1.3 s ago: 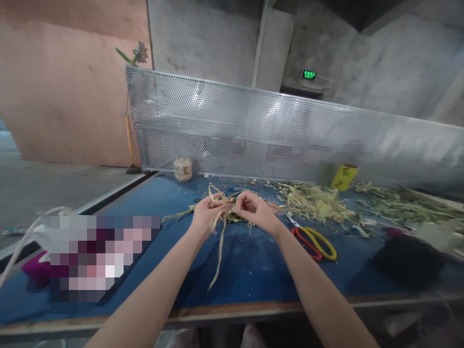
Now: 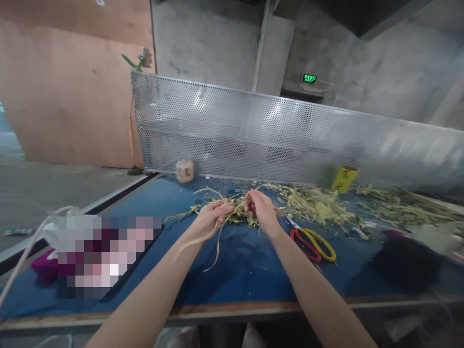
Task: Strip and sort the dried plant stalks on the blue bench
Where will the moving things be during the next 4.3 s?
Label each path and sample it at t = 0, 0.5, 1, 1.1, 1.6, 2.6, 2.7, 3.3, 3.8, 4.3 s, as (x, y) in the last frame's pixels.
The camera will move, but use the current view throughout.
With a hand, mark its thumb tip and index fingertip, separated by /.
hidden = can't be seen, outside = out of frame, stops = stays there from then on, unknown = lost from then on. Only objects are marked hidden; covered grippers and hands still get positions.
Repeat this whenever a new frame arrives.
left hand: (233, 209)/(231, 202) (226, 202)/(220, 193) (228, 202)/(216, 189) (228, 202)/(216, 189) (226, 197)/(215, 185) (230, 198)/(220, 188) (229, 199)/(219, 188) (230, 202)/(224, 190) (234, 202)/(223, 182) (237, 203)/(227, 186)
right hand: (251, 189)/(245, 199) (225, 209)/(224, 223) (237, 211)/(234, 205) (238, 211)/(234, 208) (240, 217)/(240, 221) (238, 213)/(238, 205) (238, 215)/(237, 212) (237, 224)/(242, 227) (240, 209)/(247, 229) (255, 195)/(254, 198)

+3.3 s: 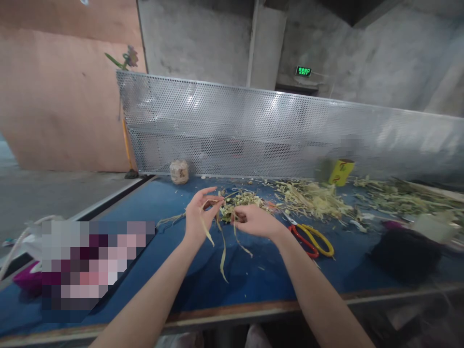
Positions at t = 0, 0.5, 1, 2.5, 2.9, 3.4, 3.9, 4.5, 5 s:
bunch of long dried plant strips: (221, 211) (225, 207) (227, 202) (213, 212) (209, 209) (212, 214) (215, 211) (214, 204) (222, 200)
right hand: (231, 224)/(236, 227) (235, 208)/(241, 228) (248, 193)/(248, 196) (221, 220)/(216, 218) (220, 222)/(212, 214) (221, 219)/(214, 209) (219, 220)/(212, 199) (226, 213)/(217, 203) (232, 204)/(226, 202)

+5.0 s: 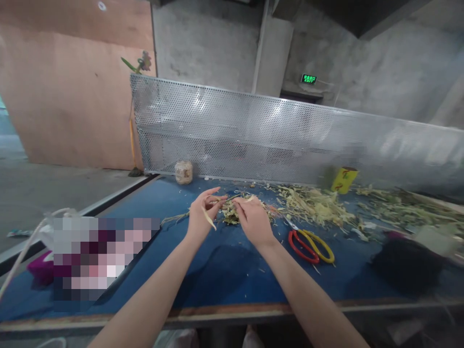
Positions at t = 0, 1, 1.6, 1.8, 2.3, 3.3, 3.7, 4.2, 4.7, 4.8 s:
bunch of long dried plant strips: (226, 201) (225, 201) (231, 203) (232, 202) (233, 202) (231, 215) (226, 214) (235, 212) stops
left hand: (226, 200)/(221, 188) (228, 203)/(224, 193) (232, 205)/(226, 191) (232, 204)/(225, 189) (234, 206)/(225, 189) (233, 210)/(231, 192) (231, 207)/(226, 192) (237, 214)/(232, 196) (242, 216)/(234, 196) (241, 214)/(233, 196)
right hand: (236, 205)/(230, 203) (235, 208)/(226, 204) (239, 203)/(237, 203) (239, 201)/(239, 204) (236, 203)/(235, 211) (237, 208)/(233, 234) (237, 215)/(242, 232) (244, 207)/(245, 210) (240, 206)/(240, 214) (239, 209)/(240, 216)

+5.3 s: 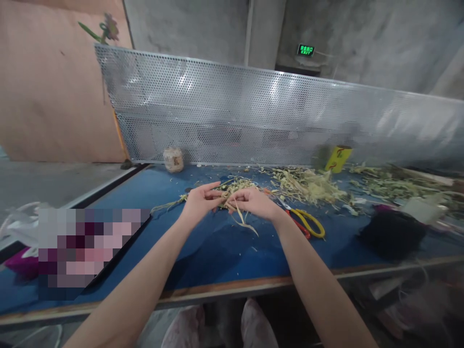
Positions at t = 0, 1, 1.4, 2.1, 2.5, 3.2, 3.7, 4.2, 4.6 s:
bunch of long dried plant strips: (229, 200) (232, 196) (230, 190) (227, 195) (227, 196) (216, 193) (214, 187) stops
left hand: (228, 199)/(221, 183) (234, 201)/(233, 186) (230, 197)/(229, 187) (230, 197)/(232, 197) (230, 197)/(232, 196) (223, 193)/(226, 189) (220, 189)/(221, 186) (214, 186)/(215, 182) (211, 184)/(212, 182)
right hand: (229, 205)/(228, 208) (231, 192)/(237, 200) (240, 183)/(233, 186) (234, 190)/(236, 195) (236, 188)/(237, 190) (222, 202)/(214, 180) (229, 194)/(226, 183) (221, 208)/(224, 213) (226, 209)/(228, 221)

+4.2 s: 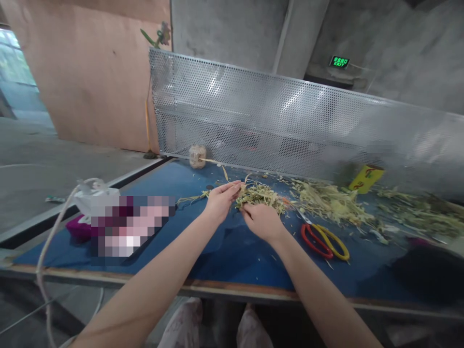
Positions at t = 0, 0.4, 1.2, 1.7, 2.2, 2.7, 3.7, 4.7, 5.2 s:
bunch of long dried plant strips: (239, 189) (240, 188) (245, 192) (247, 190) (249, 191) (257, 191) (254, 194) (257, 196) (252, 196)
left hand: (241, 186)/(242, 183) (238, 184)/(239, 182) (245, 187)/(246, 183) (245, 186)/(245, 181) (252, 190)/(251, 181) (253, 194)/(252, 180) (256, 195)/(249, 179) (260, 199)/(250, 178) (255, 198)/(237, 173)
right hand: (244, 209)/(245, 214) (248, 210)/(249, 222) (244, 201)/(242, 211) (251, 194)/(248, 197) (250, 195)/(250, 200) (259, 188)/(254, 195) (257, 193)/(260, 200) (267, 185)/(265, 186) (255, 197)/(257, 201)

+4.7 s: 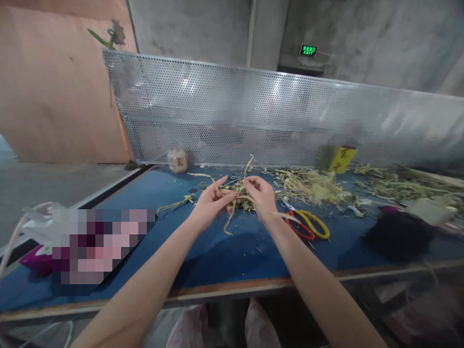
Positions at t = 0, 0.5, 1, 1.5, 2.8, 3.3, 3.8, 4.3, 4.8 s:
left hand: (237, 197)/(228, 177) (233, 197)/(214, 174) (231, 192)/(218, 176) (229, 190)/(216, 175) (231, 193)/(216, 180) (233, 193)/(221, 177) (230, 195)/(226, 177) (237, 199)/(230, 175) (238, 198)/(222, 173)
right hand: (244, 181)/(244, 183) (232, 195)/(236, 199) (230, 197)/(236, 200) (230, 198)/(231, 194) (234, 192)/(238, 191) (241, 186)/(242, 188) (238, 186)/(236, 186) (236, 188)/(236, 189) (235, 189)/(236, 192)

